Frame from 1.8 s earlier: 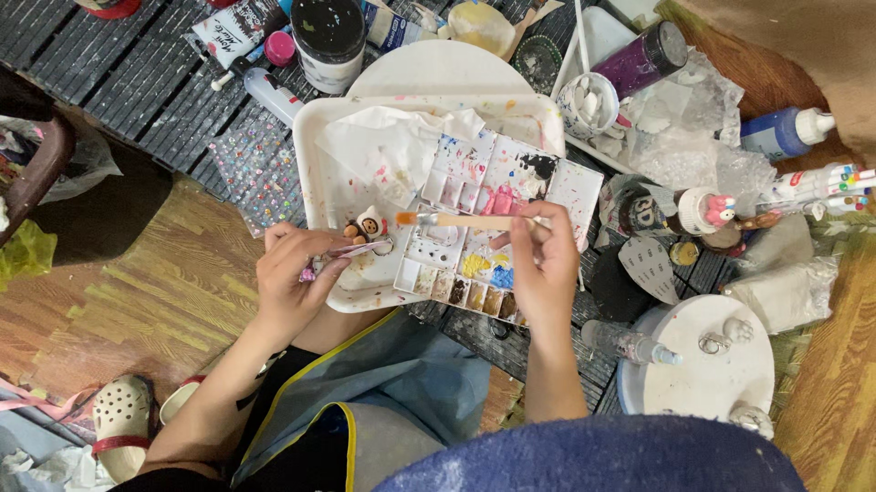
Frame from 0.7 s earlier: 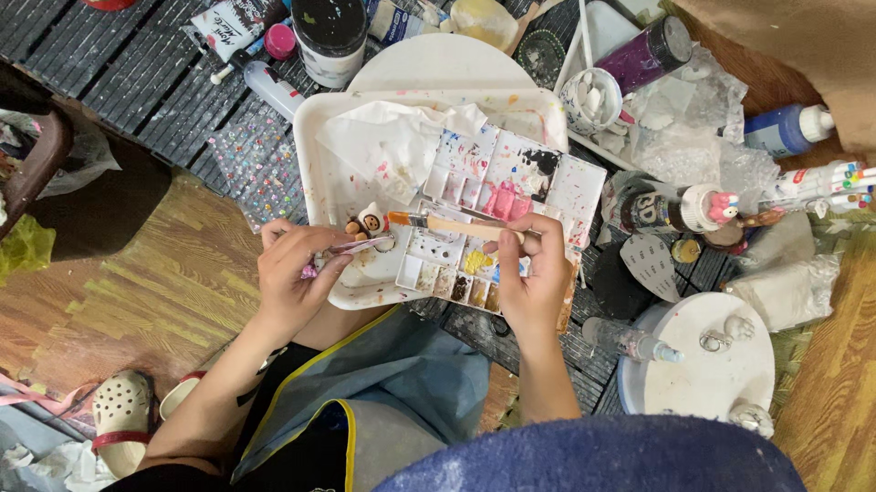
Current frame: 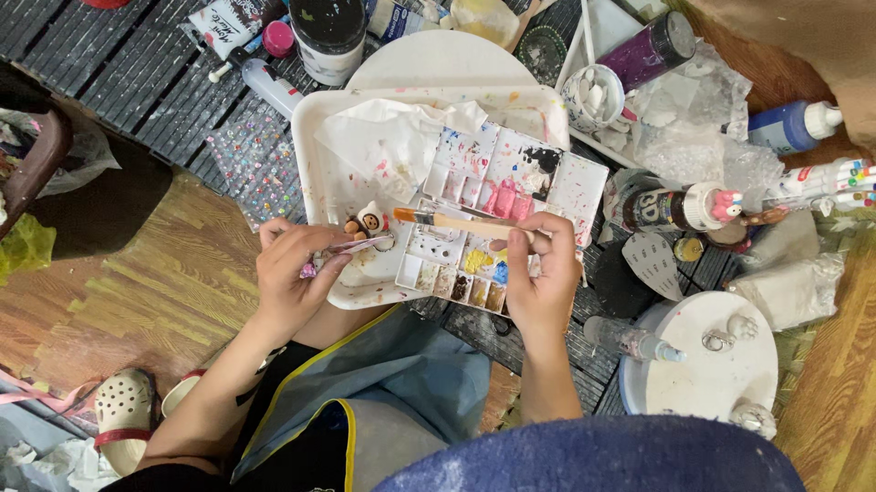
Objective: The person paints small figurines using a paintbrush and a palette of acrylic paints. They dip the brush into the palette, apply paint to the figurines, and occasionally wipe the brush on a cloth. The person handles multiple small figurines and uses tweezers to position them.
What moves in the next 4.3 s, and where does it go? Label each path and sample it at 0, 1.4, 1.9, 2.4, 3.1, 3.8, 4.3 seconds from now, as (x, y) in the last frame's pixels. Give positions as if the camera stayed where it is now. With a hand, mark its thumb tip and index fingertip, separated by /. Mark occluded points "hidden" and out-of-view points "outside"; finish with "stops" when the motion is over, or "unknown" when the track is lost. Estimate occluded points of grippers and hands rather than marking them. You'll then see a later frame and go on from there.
flat wooden-handled paintbrush: (468, 225) (543, 294) (543, 303) (533, 302) (543, 324) (559, 318) (568, 311)
pink tweezers: (350, 247) (327, 239) (359, 258) (370, 271) (383, 268) (419, 294) (410, 290)
white plastic tray: (428, 197) (428, 197) (447, 192) (469, 179) (493, 172) (508, 171) (506, 172)
folding paint palette: (501, 219) (501, 219) (538, 201) (561, 173) (563, 147) (567, 138) (558, 119)
round white turntable: (439, 66) (439, 66) (412, 81) (405, 94) (383, 121) (392, 132) (391, 149)
paint-stained white tissue: (382, 141) (382, 141) (394, 167) (413, 175) (430, 197) (451, 209) (466, 217)
left hand: (351, 254)/(343, 240) (327, 246)/(324, 237) (346, 275)/(354, 262) (364, 271)/(367, 262) (376, 274)/(377, 265) (417, 300)/(417, 286) (404, 294)/(407, 281)
right hand: (512, 232)/(522, 226) (581, 323)/(591, 323) (584, 331)/(578, 322) (572, 343)/(557, 339) (591, 346)/(573, 347) (595, 348)/(581, 338) (596, 351)/(585, 339)

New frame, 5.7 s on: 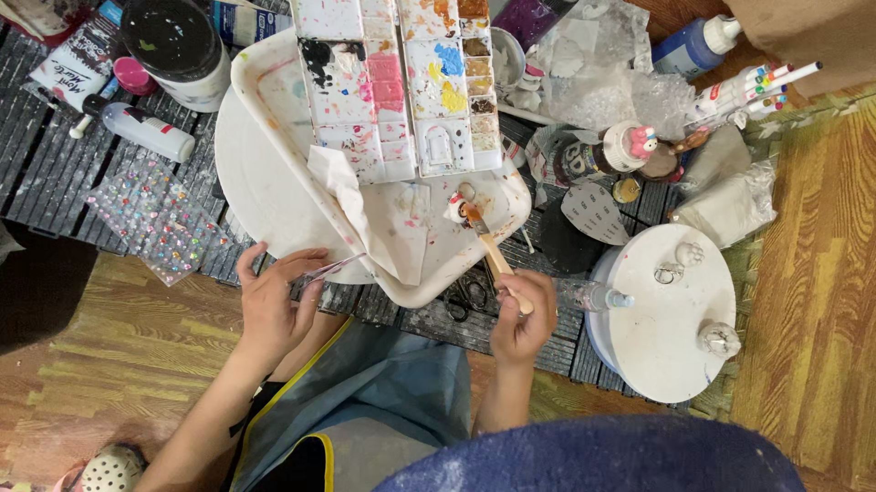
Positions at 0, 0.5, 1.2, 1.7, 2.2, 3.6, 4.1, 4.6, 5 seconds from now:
flat wooden-handled paintbrush: (498, 260) (512, 265) (518, 253) (497, 259) (500, 257) (520, 242) (507, 224) (473, 172) (459, 151)
pink tweezers: (331, 268) (332, 265) (327, 263) (324, 263) (322, 262) (273, 290) (246, 230) (304, 286) (312, 270)
white plastic tray: (381, 157) (381, 157) (381, 157) (381, 157) (381, 157) (386, 170) (393, 183) (392, 186) (383, 185)
folding paint palette: (401, 82) (401, 82) (401, 82) (401, 82) (401, 82) (407, 87) (430, 104) (440, 126) (439, 133)
round white turntable: (268, 191) (268, 191) (268, 191) (268, 191) (268, 191) (266, 196) (263, 176) (250, 157) (244, 145)
paint-stained white tissue: (375, 219) (375, 219) (375, 219) (375, 219) (375, 219) (372, 228) (359, 233) (338, 237) (317, 229)
left hand: (319, 277)/(315, 267) (318, 276)/(314, 266) (314, 274)/(308, 262) (312, 273)/(306, 261) (311, 273)/(306, 262) (276, 281)/(277, 271) (243, 247)/(238, 239) (305, 288)/(310, 275) (304, 278)/(305, 264)
right hand: (510, 292)/(507, 279) (536, 304)/(528, 288) (545, 288)/(535, 272) (520, 287)/(510, 281) (526, 286)/(514, 279) (554, 272)/(546, 265) (533, 249)/(532, 240) (521, 168)/(496, 167) (497, 133)/(476, 141)

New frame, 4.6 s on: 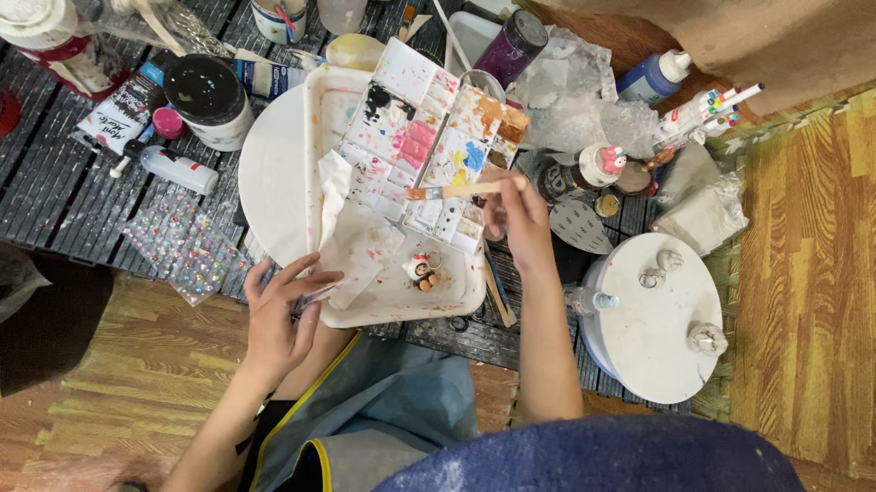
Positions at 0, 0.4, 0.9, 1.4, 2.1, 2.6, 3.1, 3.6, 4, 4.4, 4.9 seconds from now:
flat wooden-handled paintbrush: (465, 190) (453, 172) (456, 172) (463, 167) (449, 165) (451, 167) (477, 216) (503, 249) (445, 216) (440, 212) (473, 198)
pink tweezers: (316, 297) (323, 282) (319, 279) (317, 277) (316, 278) (314, 279) (312, 280) (365, 269) (342, 270) (336, 270) (329, 269)
white-hooded figurine keychain: (422, 272) (422, 272) (422, 272) (422, 272) (422, 272) (422, 272) (422, 272) (422, 272) (422, 272) (395, 264) (401, 270)
paint-stained white tissue: (350, 235) (345, 211) stops
left hand: (316, 299)/(322, 286) (316, 290)/(317, 276) (310, 287)/(310, 274) (309, 286)/(309, 274) (309, 285)/(307, 273) (308, 286)/(307, 272) (307, 287)/(305, 277) (340, 294)/(342, 288) (325, 290)/(325, 277) (320, 293)/(321, 280) (309, 290)/(311, 279)
right hand: (508, 184)/(486, 185) (485, 154)/(467, 162) (478, 153)/(468, 160) (482, 152)/(477, 156) (467, 133)/(466, 150) (465, 144)/(470, 157) (519, 244)/(507, 235) (470, 277)/(490, 285) (424, 277)/(443, 271) (428, 271)/(434, 265) (441, 264)/(460, 251)

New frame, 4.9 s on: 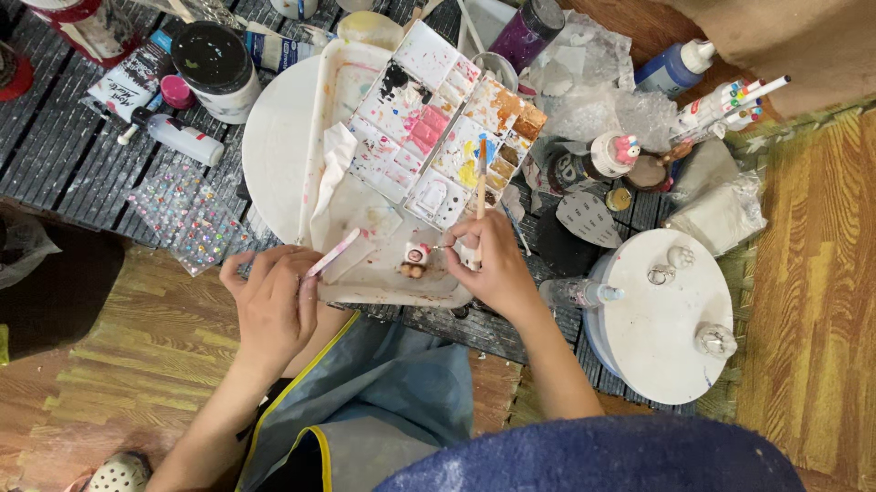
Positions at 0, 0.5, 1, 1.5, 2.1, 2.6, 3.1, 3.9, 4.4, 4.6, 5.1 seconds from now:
flat wooden-handled paintbrush: (482, 184) (525, 194) (699, 188) (795, 217) (657, 199) (637, 174) (588, 231) (502, 261) (504, 264) (501, 264) (498, 266)
pink tweezers: (333, 254) (357, 255) (424, 267) (491, 268) (532, 239) (511, 211) (486, 155) (487, 166) (479, 165) (480, 171) (477, 173)
white-hooded figurine keychain: (416, 258) (487, 264) (643, 272) (713, 276) (671, 302) (671, 266) (616, 241) (616, 246) (602, 251) (601, 250) (593, 248)
left hand: (312, 275)/(314, 264) (335, 275)/(339, 268) (401, 281)/(400, 278) (462, 286)/(466, 281) (530, 277)/(522, 243) (519, 238)/(504, 221) (505, 211)/(486, 201) (497, 229)/(461, 211) (490, 227)/(453, 207) stops
right hand: (447, 251)/(467, 238) (476, 245)/(517, 238) (616, 240)/(676, 241) (706, 246)/(774, 251) (569, 240)/(630, 240) (543, 216)/(607, 215) (633, 283)/(603, 247) (551, 265)/(529, 262) (547, 263)/(526, 262) (546, 263)/(523, 262) (541, 270)/(522, 266)

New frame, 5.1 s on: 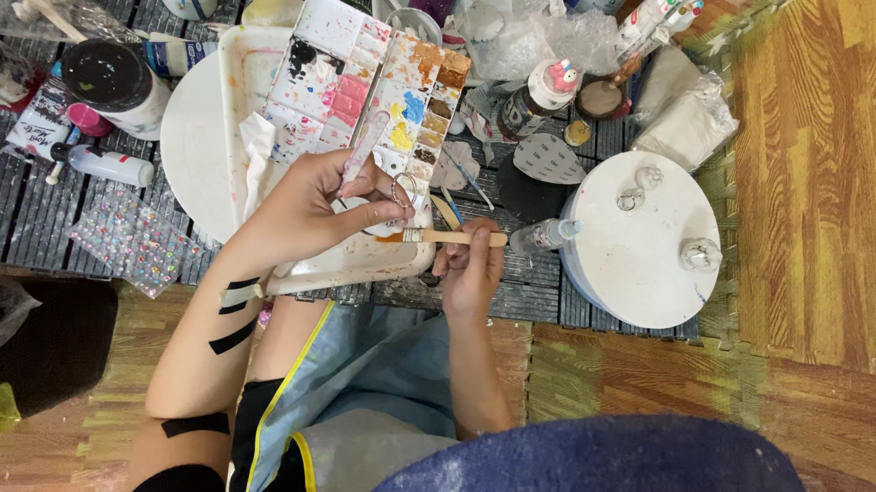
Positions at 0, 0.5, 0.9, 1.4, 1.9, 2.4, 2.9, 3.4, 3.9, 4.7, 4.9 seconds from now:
flat wooden-handled paintbrush: (442, 236) (442, 256) (442, 254) (443, 252) (522, 205) (642, 159) (770, 109) (718, 79) (715, 61) (782, 59) (709, 85)
pink tweezers: (364, 148) (338, 145) (322, 138) (324, 141) (353, 150) (556, 147) (506, 221) (490, 227) (456, 226) (444, 200) (425, 207)
white-hooded figurine keychain: (389, 221) (373, 212) (367, 210) (368, 212) (372, 193) (544, 195) (680, 126) (647, 95) (653, 83) (685, 92) (603, 134)
white plastic tray: (327, 159) (327, 159) (327, 159) (327, 159) (327, 159) (327, 159) (327, 159) (327, 159) (327, 159) (327, 159) (367, 201)
folding paint palette: (372, 93) (372, 93) (372, 93) (372, 93) (372, 93) (372, 93) (372, 93) (372, 93) (372, 93) (372, 93) (370, 166)
round white turntable: (193, 148) (193, 148) (193, 148) (193, 148) (193, 148) (193, 148) (193, 148) (193, 148) (193, 148) (193, 148) (188, 182)
paint-stained white tissue: (257, 156) (257, 156) (257, 156) (257, 156) (257, 156) (257, 156) (257, 156) (257, 156) (257, 156) (257, 156) (284, 230)
left hand: (393, 208)/(345, 197) (380, 203)/(348, 205) (368, 196)/(318, 199) (368, 198)/(319, 199) (387, 198)/(347, 199) (556, 188)/(546, 168) (500, 236)/(503, 207) (479, 240)/(475, 211) (456, 240)/(450, 212) (442, 217)/(436, 196) (424, 226)/(411, 210)
right hand: (487, 231)/(468, 231) (465, 256)/(470, 256) (462, 253)/(467, 254) (470, 248)/(468, 247) (529, 229)/(517, 217) (578, 181)/(618, 186) (714, 104)/(744, 116) (686, 79)/(707, 82) (689, 64)/(712, 58) (729, 70)/(757, 69) (652, 111)/(687, 116)

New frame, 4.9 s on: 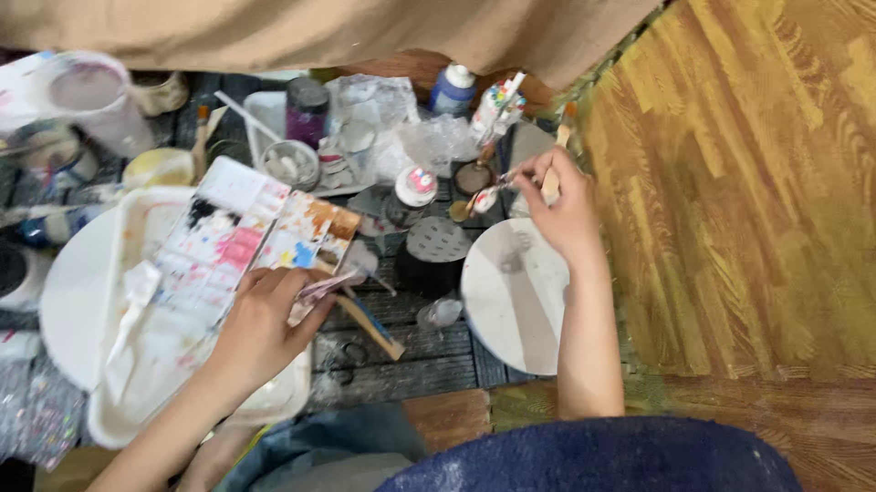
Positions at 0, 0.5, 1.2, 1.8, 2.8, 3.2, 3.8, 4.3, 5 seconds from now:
flat wooden-handled paintbrush: (557, 153) (355, 247) (299, 292) (363, 295) (364, 299) (363, 301) stops
pink tweezers: (326, 286) (201, 347) (150, 384) (247, 359) (283, 320) (284, 322) (288, 329) (289, 340) (291, 404)
white-hooded figurine keychain: (483, 200) (286, 308) (232, 350) (271, 343) (279, 350) (277, 351) (275, 352) (278, 358) (266, 350)
white plastic tray: (208, 312) (200, 270) (190, 275) stops
folding paint palette: (255, 260) (253, 214) (272, 213) stops
round white turntable: (74, 294) (67, 249) (34, 279) stops
paint-stained white tissue: (148, 342) (144, 292) (135, 305) stops
left hand: (327, 304)/(312, 291) (238, 361)/(218, 345) (181, 391)/(157, 383) (260, 374)/(223, 359) (291, 368)/(262, 318) (288, 364)/(260, 321) (282, 362)/(259, 329) (278, 367)/(253, 343) (279, 386)/(260, 384)
right hand: (520, 176)/(545, 179) (321, 288)/(346, 288) (267, 336)/(285, 335) (322, 333)/(351, 335) (325, 338)/(355, 334) stops

